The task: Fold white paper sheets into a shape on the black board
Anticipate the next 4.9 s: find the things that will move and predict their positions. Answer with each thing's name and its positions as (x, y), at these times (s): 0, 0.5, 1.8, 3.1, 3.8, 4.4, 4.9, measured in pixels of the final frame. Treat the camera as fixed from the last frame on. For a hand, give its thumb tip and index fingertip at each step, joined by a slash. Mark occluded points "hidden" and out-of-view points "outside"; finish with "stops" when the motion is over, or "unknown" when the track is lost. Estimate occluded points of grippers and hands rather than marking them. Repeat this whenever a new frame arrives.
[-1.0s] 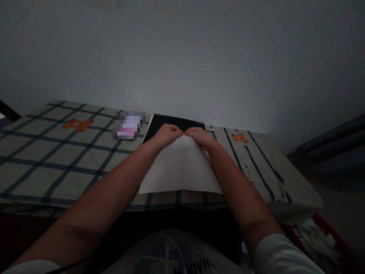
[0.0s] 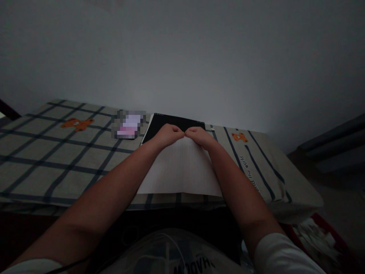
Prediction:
white paper sheet: (184, 167) (185, 165) (182, 167) (186, 163) (185, 154) (182, 142) (183, 141)
left hand: (183, 135)/(183, 138) (184, 134)/(184, 135) (181, 135)/(182, 138) (181, 131)/(183, 133) (179, 131)/(182, 129) (176, 135)/(176, 129) (175, 135)/(176, 128)
right hand: (187, 135)/(188, 138) (187, 135)/(188, 137) (185, 136)/(186, 139) (186, 133)/(188, 135) (190, 131)/(189, 134) (198, 128)/(195, 128) (199, 128)/(199, 125)

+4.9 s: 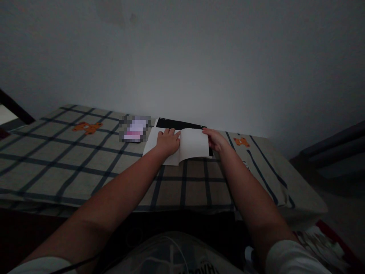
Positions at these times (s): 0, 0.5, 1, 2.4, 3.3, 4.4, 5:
right hand: (203, 132)/(203, 129) (204, 138)/(206, 141) (204, 140)/(207, 143) (205, 141)/(206, 142) (207, 139)/(208, 140) (206, 140)/(208, 143) (206, 137)/(208, 142)

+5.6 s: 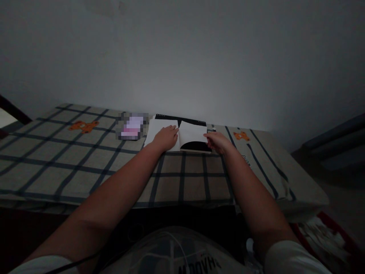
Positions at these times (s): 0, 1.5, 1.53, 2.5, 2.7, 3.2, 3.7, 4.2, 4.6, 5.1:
white paper sheet: (190, 133) (192, 132) (192, 132) (194, 132) (194, 131) (195, 130) stops

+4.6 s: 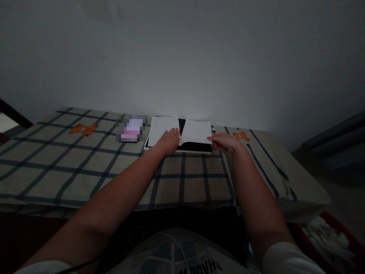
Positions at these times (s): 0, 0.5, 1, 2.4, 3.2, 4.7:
white paper sheet: (196, 132) (197, 131) (198, 133) (201, 121) (186, 122) (181, 126)
left hand: (179, 139)/(180, 132) (179, 138)/(179, 131) (179, 138)/(179, 131) (180, 127)/(181, 125) (172, 124)/(171, 120) (171, 126)/(169, 120)
right hand: (207, 139)/(212, 141) (207, 138)/(212, 142) (208, 141)/(214, 143) (214, 132)/(213, 128) (204, 135)/(202, 125) (185, 147)/(184, 142)

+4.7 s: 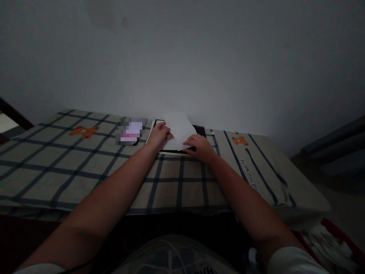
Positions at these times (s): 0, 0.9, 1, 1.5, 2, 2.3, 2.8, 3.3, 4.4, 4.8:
left hand: (171, 130)/(169, 124) (187, 136)/(171, 120) (187, 136)/(174, 119) (186, 135)/(182, 127) (186, 136)/(184, 126) (187, 137)/(186, 130) (188, 137)/(185, 129) (187, 135)/(182, 128) (183, 133)/(182, 132) (183, 133)/(182, 132)
right hand: (184, 151)/(184, 145) (190, 136)/(191, 136) (191, 134)/(191, 135) (194, 132)/(196, 134) (194, 132)/(194, 134) (195, 132)/(194, 133) (195, 133)/(194, 133) (194, 133)/(193, 132) (191, 128)/(190, 129) (191, 127)/(190, 130)

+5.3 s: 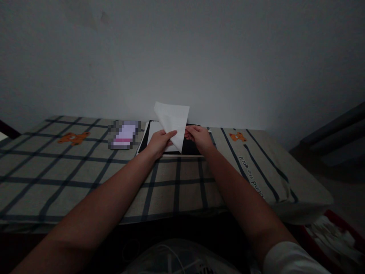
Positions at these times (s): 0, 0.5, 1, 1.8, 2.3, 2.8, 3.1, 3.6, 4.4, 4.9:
left hand: (177, 132)/(177, 131) (176, 130)/(176, 130) (179, 135)/(180, 134) (177, 133)/(177, 133) (176, 131)/(176, 131) (175, 131)/(175, 131) (176, 131)/(175, 131) (176, 132)/(175, 131) (172, 128)/(172, 129) (169, 125)/(171, 126)

